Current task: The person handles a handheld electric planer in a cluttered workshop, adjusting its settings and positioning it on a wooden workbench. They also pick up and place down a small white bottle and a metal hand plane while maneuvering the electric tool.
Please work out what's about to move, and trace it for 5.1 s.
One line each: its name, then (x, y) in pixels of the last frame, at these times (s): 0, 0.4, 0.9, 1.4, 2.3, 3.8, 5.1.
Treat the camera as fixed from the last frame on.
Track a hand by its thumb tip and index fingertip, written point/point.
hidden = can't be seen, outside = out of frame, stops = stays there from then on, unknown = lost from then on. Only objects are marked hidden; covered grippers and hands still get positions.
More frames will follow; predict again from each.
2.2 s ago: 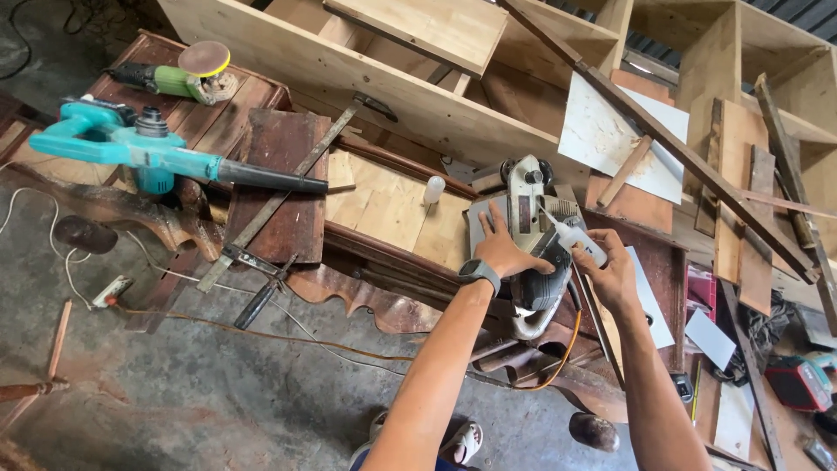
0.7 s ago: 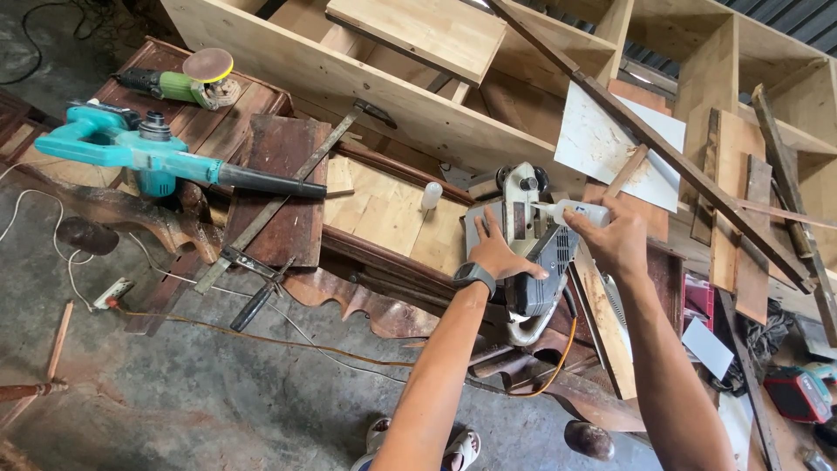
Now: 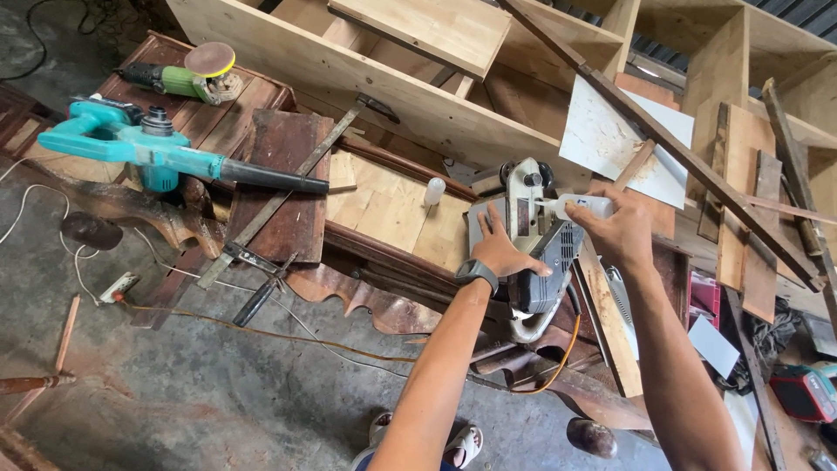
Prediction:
small white bottle with long nozzle: (583, 207) (579, 203) (579, 202) (597, 215) (674, 328) (673, 307) (674, 308)
left hand: (549, 271)/(489, 204) (550, 273)/(488, 204) (550, 273)/(488, 205) (549, 273)/(487, 205) (557, 273)/(490, 205) (558, 270)/(495, 201) (501, 241)/(491, 205)
right hand: (569, 213)/(584, 205) (568, 209)/(583, 202) (569, 209)/(582, 204) (587, 217)/(598, 214) (644, 316)/(680, 329) (649, 320)/(695, 320) (550, 219)/(582, 215)

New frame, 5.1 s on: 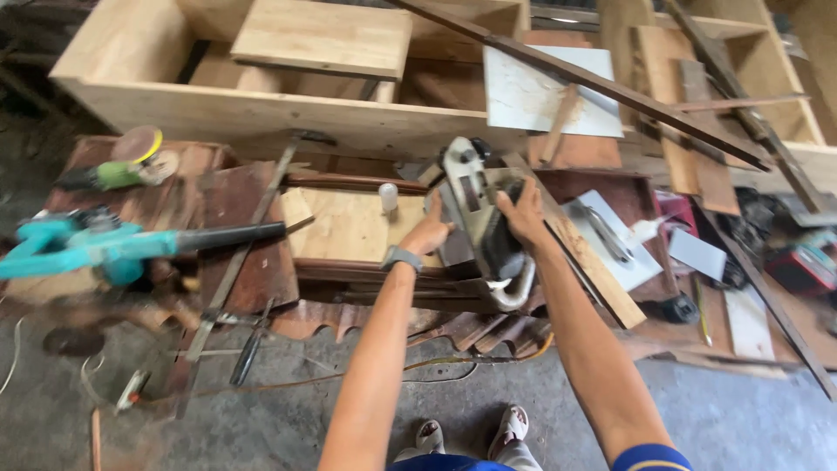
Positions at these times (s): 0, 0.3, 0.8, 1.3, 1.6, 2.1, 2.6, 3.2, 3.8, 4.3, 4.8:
left hand: (459, 226)/(440, 196) (458, 228)/(443, 194) (459, 230)/(444, 194) (451, 234)/(438, 195) (448, 232)/(435, 200) (451, 245)/(439, 216) (446, 271)/(446, 247) (442, 238)/(433, 202) (463, 294)/(462, 263) (454, 300)/(442, 273) (537, 219)/(504, 182)
right hand: (498, 190)/(529, 176) (490, 197)/(521, 183) (488, 198)/(518, 182) (494, 196)/(526, 180) (496, 195)/(528, 180) (497, 195)/(529, 180) (497, 194)/(528, 179) (497, 193)/(531, 179) (498, 195)/(531, 180) (552, 247)/(574, 239) (505, 281)/(506, 281)

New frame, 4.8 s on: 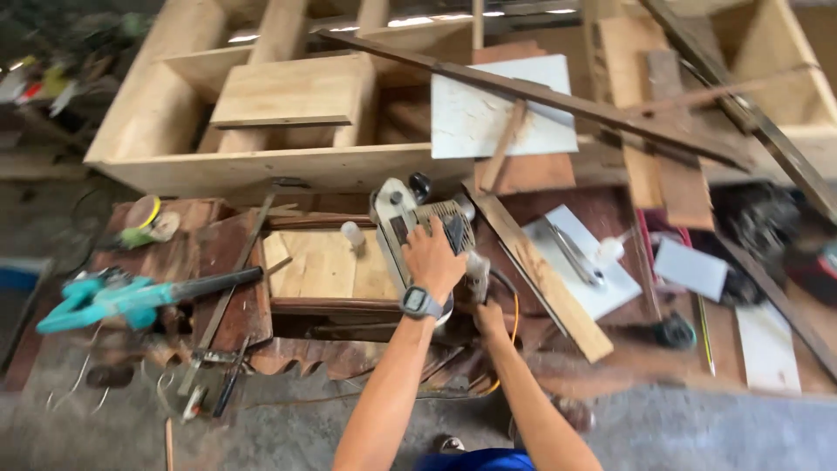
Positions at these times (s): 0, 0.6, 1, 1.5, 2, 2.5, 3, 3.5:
grey electric planer/sander with black side cover: (425, 249) (434, 259) (440, 264) (452, 269) (399, 291) (340, 345) (208, 444) outside
left hand: (464, 250)/(430, 216) (386, 178)/(392, 195) (406, 182)/(401, 193) (409, 190)/(409, 194) (354, 221)/(364, 218) (256, 283)/(275, 271) outside outside
right hand: (464, 306)/(471, 305) (467, 308)/(461, 308) (483, 311)/(475, 306) (498, 318)/(496, 305) (464, 340)/(466, 352) (393, 399)/(402, 392) (295, 449)/(290, 432) outside

